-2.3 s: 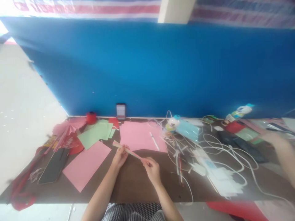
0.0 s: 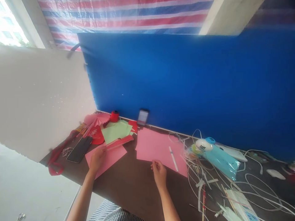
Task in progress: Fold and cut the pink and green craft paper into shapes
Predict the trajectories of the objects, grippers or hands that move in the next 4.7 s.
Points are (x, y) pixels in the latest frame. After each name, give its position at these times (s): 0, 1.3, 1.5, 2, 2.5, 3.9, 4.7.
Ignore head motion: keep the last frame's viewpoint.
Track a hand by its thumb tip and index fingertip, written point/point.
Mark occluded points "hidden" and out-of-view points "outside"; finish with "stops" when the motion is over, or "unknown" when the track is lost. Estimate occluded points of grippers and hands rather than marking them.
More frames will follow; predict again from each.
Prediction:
accordion-folded pink paper strip: (113, 145) (149, 156) (146, 159) (147, 162) (148, 162) (140, 157) (110, 148)
left hand: (106, 151)/(107, 148) (141, 157)/(140, 152) (148, 160)/(148, 156) (147, 162)/(148, 158) (153, 168)/(151, 160) (137, 152)/(137, 148) (114, 149)/(114, 142)
right hand: (153, 161)/(152, 162) (155, 165)/(151, 161) (154, 170)/(151, 166) (158, 175)/(155, 169) (159, 172)/(156, 168) (154, 170)/(155, 171) (174, 169)/(171, 162)

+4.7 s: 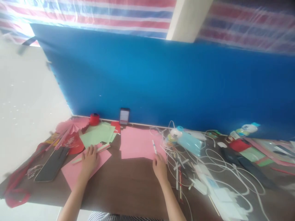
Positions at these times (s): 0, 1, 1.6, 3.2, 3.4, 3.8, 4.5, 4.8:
accordion-folded pink paper strip: (92, 153) (93, 155) (91, 158) (90, 157) (90, 157) (91, 155) (88, 166) (88, 166)
darker pink paper sheet: (84, 166) (84, 166) (84, 171) (74, 138) (74, 139) (73, 142) stops
white pen-shaped craft knife: (155, 149) (162, 154) stops
light pink paper sheet: (139, 143) (139, 143) (139, 143) (139, 143) (139, 143) (139, 143) (139, 141) (141, 137)
left hand: (97, 154)/(97, 146) (96, 155)/(99, 150) (95, 155)/(94, 155) (67, 138)/(58, 128) (72, 140)/(66, 131) (91, 154)/(97, 150) (105, 162)/(112, 157) (119, 160)/(125, 153)
right hand: (155, 159)/(153, 154) (156, 159)/(153, 153) (106, 157)/(108, 155) (161, 165)/(159, 163) (162, 164)/(160, 162) (154, 163)/(155, 157) (131, 146)/(135, 141) (142, 137)/(140, 136)

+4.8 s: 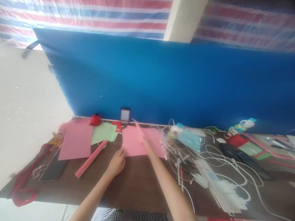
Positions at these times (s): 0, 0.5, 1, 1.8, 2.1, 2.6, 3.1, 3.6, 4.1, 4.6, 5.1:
light pink paper sheet: (142, 135) (136, 144) (125, 138) (120, 136) (119, 136) (134, 147) (134, 150) (134, 150) (135, 149) (135, 148) (133, 146)
left hand: (122, 158)/(127, 152) (114, 143)/(122, 143) (110, 152)/(113, 146) (107, 149)/(108, 143) (108, 149)/(108, 143) (120, 154)/(121, 149) (120, 155)/(121, 150) (121, 156)/(123, 152) (121, 155)/(123, 151) (122, 156)/(124, 150) (124, 158)/(125, 151)
right hand: (143, 135)/(141, 134) (141, 162)/(137, 157) (154, 162)/(151, 158) (132, 180)/(128, 177) (127, 184)/(122, 182) (148, 163)/(146, 154) (143, 171)/(142, 158) (143, 171)/(143, 158) (143, 169)/(144, 156) (141, 166)/(143, 154) (140, 165)/(142, 153)

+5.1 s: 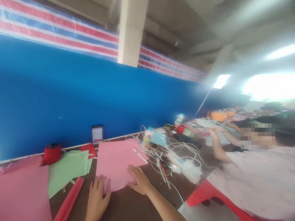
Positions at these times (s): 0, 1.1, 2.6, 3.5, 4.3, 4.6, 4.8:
light pink paper sheet: (115, 167) (117, 162) (118, 160) (123, 175) (127, 176) stops
left hand: (107, 188)/(107, 177) (113, 186)/(114, 184) (114, 179)/(115, 180) (111, 180)/(113, 174) (110, 181)/(111, 180) (108, 183)/(110, 182) (108, 183)/(110, 180)
right hand: (128, 185)/(127, 169) (133, 176)/(131, 169) (130, 170)/(130, 172) (134, 168)/(131, 161) (103, 168)/(102, 171) (80, 172)/(78, 166) (82, 173)/(80, 165)

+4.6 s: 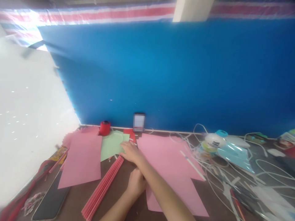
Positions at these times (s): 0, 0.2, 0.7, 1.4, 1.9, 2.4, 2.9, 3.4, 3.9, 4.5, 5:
small green paper sheet: (118, 143) (118, 143) (119, 144) (124, 134) (121, 146) (131, 140) (150, 160) (149, 157) (158, 161) stops
left hand: (145, 177)/(147, 178) (145, 177)/(148, 176) (144, 177)/(147, 179) (145, 179)/(145, 181) (146, 177)/(147, 180) (145, 171)/(151, 172) (139, 162)/(137, 155) (141, 165)/(142, 158) (149, 175)/(150, 168) (148, 171)/(148, 174) (148, 167)/(146, 172)
right hand: (121, 153)/(120, 147) (122, 155)/(122, 146) (123, 156)/(124, 157) (133, 140)/(132, 136) (133, 144)/(127, 145) (145, 145)/(139, 142) (165, 164)/(162, 165) (160, 167)/(155, 167) (169, 174)/(165, 173) (170, 172)/(171, 174) (171, 169)/(171, 167)

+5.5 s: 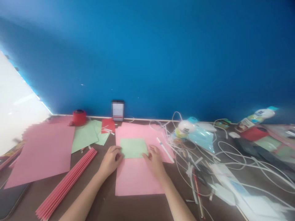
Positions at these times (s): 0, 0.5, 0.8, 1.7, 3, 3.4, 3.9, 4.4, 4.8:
light pink paper sheet: (139, 170) (139, 170) (139, 170) (139, 170) (139, 170) (139, 170) (137, 160) stops
small green paper sheet: (134, 148) (134, 148) (134, 148) (133, 148) (133, 148) (133, 148) (128, 145) stops
left hand: (121, 155)/(120, 159) (122, 155)/(120, 159) (122, 155)/(121, 159) (121, 157)/(119, 161) (127, 165)/(131, 159) (135, 171)/(134, 156) (131, 166)/(129, 152) stops
right hand: (145, 153)/(148, 158) (145, 154)/(147, 158) (143, 155)/(143, 156) (141, 154)/(145, 157) (141, 153)/(143, 157) (143, 156)/(139, 152) (135, 163)/(129, 154) (136, 162)/(129, 154) (137, 162)/(133, 153)

